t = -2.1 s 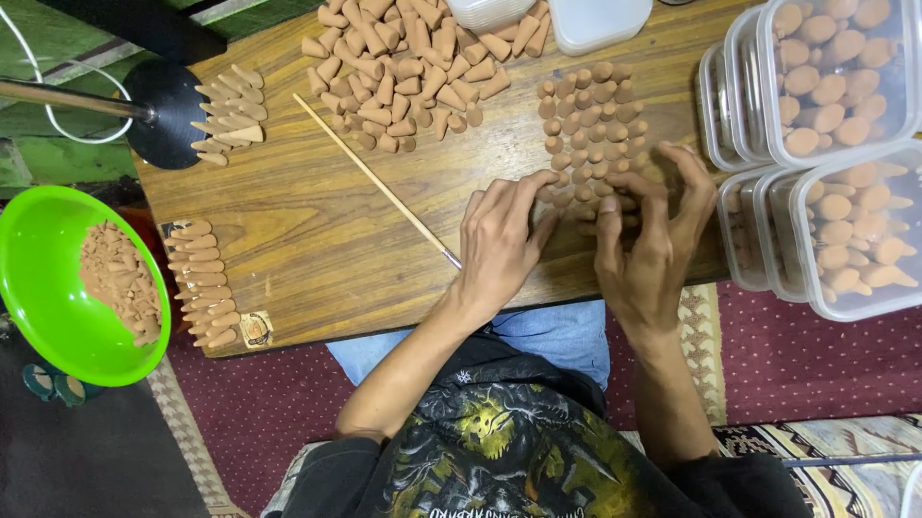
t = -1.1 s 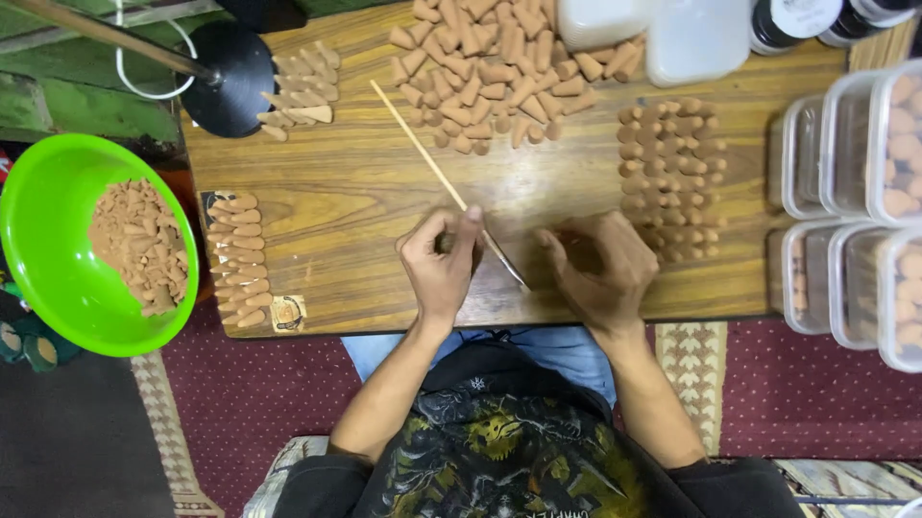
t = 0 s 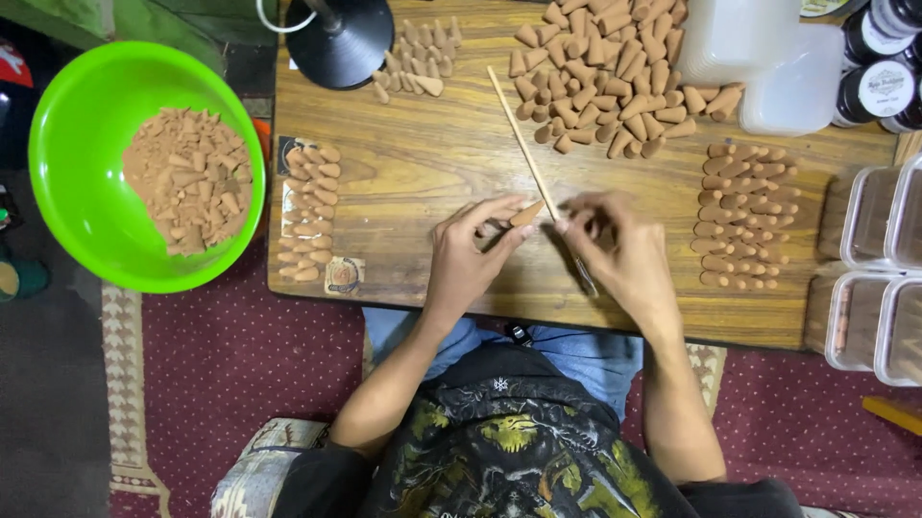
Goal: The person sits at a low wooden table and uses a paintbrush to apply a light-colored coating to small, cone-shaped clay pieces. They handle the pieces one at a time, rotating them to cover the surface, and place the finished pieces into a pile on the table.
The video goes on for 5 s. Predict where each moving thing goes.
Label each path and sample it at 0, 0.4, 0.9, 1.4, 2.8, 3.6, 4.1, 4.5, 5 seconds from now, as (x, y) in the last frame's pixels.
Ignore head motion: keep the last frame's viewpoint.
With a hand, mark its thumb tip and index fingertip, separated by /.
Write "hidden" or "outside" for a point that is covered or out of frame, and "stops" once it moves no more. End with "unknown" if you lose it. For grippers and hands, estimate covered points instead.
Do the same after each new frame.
long wooden paintbrush: (543, 187) (541, 177) (659, 149) (667, 161) (663, 163) (661, 169) (647, 180) (665, 175) (688, 176)
small clay cone: (526, 214) (493, 225) (477, 233) (484, 237) (476, 248) (470, 244) (458, 241) (466, 241) (468, 236)
left hand: (530, 228)/(523, 197) (484, 234)/(502, 218) (463, 248)/(471, 228) (472, 247)/(479, 226) (473, 258)/(474, 242) (471, 258)/(469, 238) (466, 241)/(454, 203) (476, 242)/(460, 203) (472, 238)/(476, 226)
right hand: (560, 234)/(568, 211) (568, 268)/(563, 238) (532, 216)/(561, 188) (532, 213)/(556, 196) (552, 197)/(570, 186) (553, 195)/(573, 183) (519, 218)/(538, 205) (525, 215)/(543, 201) (546, 196)/(565, 188)

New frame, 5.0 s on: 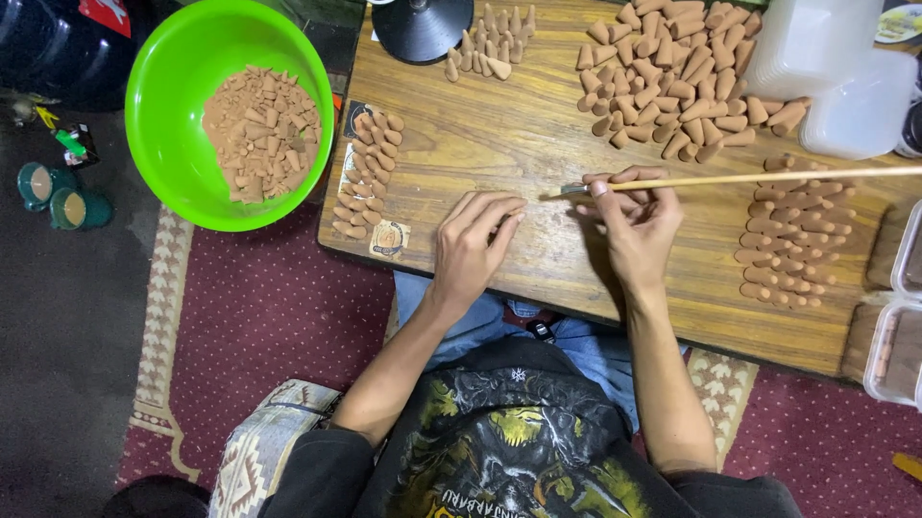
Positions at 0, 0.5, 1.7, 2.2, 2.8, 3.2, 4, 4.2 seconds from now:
long wooden paintbrush: (743, 178) (736, 181) (707, 165) (708, 169) (717, 171) stops
small clay cone: (516, 213) (518, 208) (521, 219) stops
left hand: (519, 216)/(525, 203) (514, 217)/(518, 184) (521, 225)/(522, 196) (515, 219)/(524, 198) (533, 241)/(533, 217) (524, 224)/(529, 213) (529, 227)/(527, 205) (529, 231)/(526, 210)
right hand: (598, 183)/(617, 178) (584, 193)/(603, 182) (578, 200)/(594, 188) (592, 196)/(610, 184) (594, 195)/(609, 184) (593, 197)/(603, 186) (592, 194)/(597, 184) (596, 189)/(603, 179)

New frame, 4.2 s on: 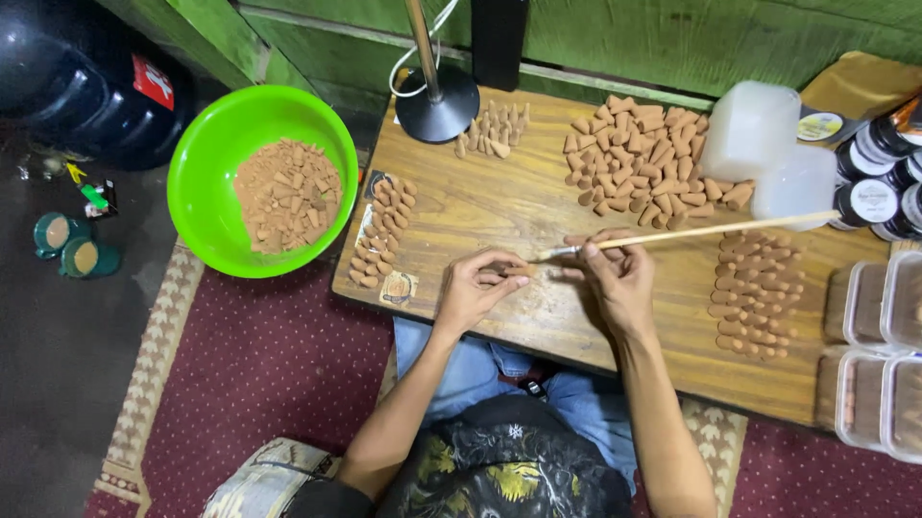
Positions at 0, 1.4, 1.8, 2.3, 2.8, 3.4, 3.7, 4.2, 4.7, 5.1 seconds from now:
long wooden paintbrush: (683, 235) (676, 222) (676, 220) (706, 229) (715, 256) (721, 298) (719, 271) (720, 265) (712, 266) (705, 250)
left hand: (527, 279)/(524, 261) (526, 270)/(519, 256) (532, 271)/(526, 258) (530, 264)/(525, 258) (530, 272)/(523, 262) (524, 265)/(517, 258) (518, 262)/(513, 257) (528, 265)/(521, 260) (527, 260)/(524, 256) (531, 257)/(537, 248)
right hand: (584, 244)/(590, 236) (574, 247)/(581, 241) (573, 250)/(577, 244) (591, 240)/(596, 234) (566, 255)/(571, 251) (570, 250)/(572, 249) (563, 259)/(568, 255) (572, 261)/(576, 256) (572, 255)/(581, 253) (581, 250)/(590, 247)

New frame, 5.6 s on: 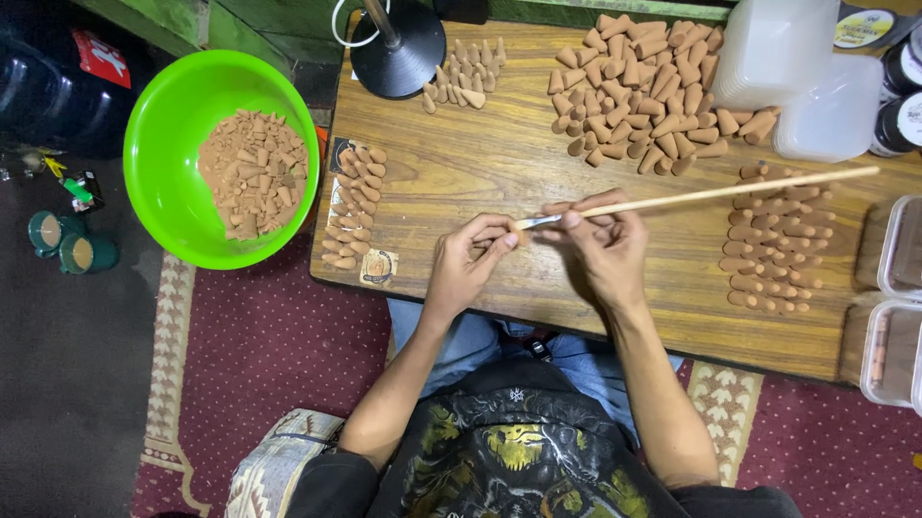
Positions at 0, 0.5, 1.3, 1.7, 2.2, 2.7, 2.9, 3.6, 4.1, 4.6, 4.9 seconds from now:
long wooden paintbrush: (696, 196) (705, 198) (704, 197) (702, 196) (708, 199) (696, 196) (698, 198) (679, 180) (721, 193) (722, 211) (694, 195)
left hand: (519, 236)/(522, 227) (507, 231)/(512, 218) (501, 238)/(491, 234) (510, 246)/(509, 228) (497, 236)/(512, 233) (497, 237)/(508, 231) (496, 238)/(508, 232) (503, 241)/(502, 227) (501, 237)/(505, 233) (512, 240)/(498, 206) (505, 241)/(499, 222)
right hand: (559, 211)/(569, 204) (564, 212)/(572, 205) (586, 207)/(592, 200) (581, 205)/(588, 200) (586, 208)/(594, 201) (573, 220)/(581, 213) (573, 220)/(581, 213) (561, 211)/(570, 205) (571, 207)/(581, 200) (556, 214)/(564, 209) (553, 220)/(562, 213)

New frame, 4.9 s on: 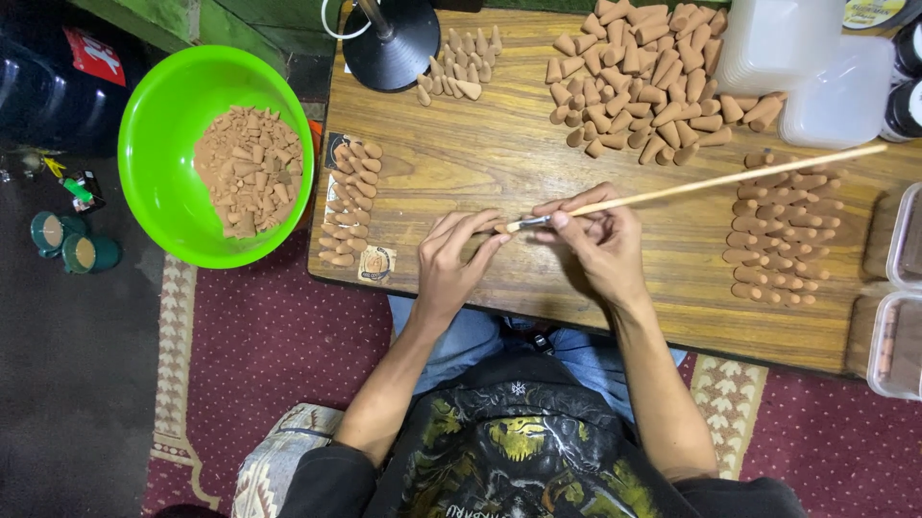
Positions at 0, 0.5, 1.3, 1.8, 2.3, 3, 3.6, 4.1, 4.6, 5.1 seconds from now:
long wooden paintbrush: (696, 186) (708, 185) (681, 183) (697, 185) (718, 195) (686, 183) (700, 180) (677, 179) (675, 181) (685, 181)
left hand: (503, 235)/(497, 216) (499, 235)/(489, 230) (498, 234)/(484, 236) (505, 231)/(510, 219) (503, 235)/(514, 234) (495, 230)/(507, 228) (506, 237)/(500, 218) (512, 237)/(509, 215) stops
right hand: (551, 214)/(560, 206) (553, 208)/(562, 201) (566, 211)/(574, 206) (577, 202)/(585, 197) (590, 201)/(602, 192) (568, 209)/(577, 202) (582, 194)/(589, 189) (578, 206)/(583, 200) (567, 208)/(574, 201) (578, 200)/(584, 197)

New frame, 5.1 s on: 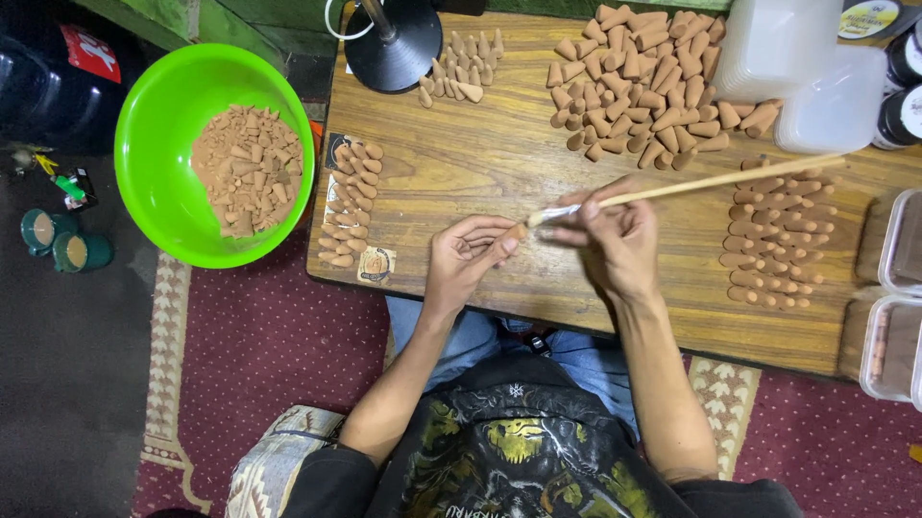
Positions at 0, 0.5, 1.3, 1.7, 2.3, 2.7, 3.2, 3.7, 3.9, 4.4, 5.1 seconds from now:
long wooden paintbrush: (686, 186) (691, 186) (706, 187) (702, 191) (701, 188) (688, 184) (724, 195) (730, 211) (716, 196) (729, 209) (702, 193)
left hand: (519, 241)/(514, 223) (508, 232)/(506, 217) (512, 240)/(505, 235) (511, 241)/(505, 236) (505, 237)/(498, 224) (504, 231)/(504, 218) (509, 235)/(505, 224) stops
right hand: (580, 203)/(586, 200) (567, 203)/(575, 196) (565, 212)/(570, 202) (552, 214)/(559, 207) (563, 214)/(573, 205) (560, 211)/(569, 204) (578, 202)/(587, 197) (565, 209)/(571, 204) (559, 212)/(566, 205) (574, 204)/(583, 200) (556, 219)/(565, 211)

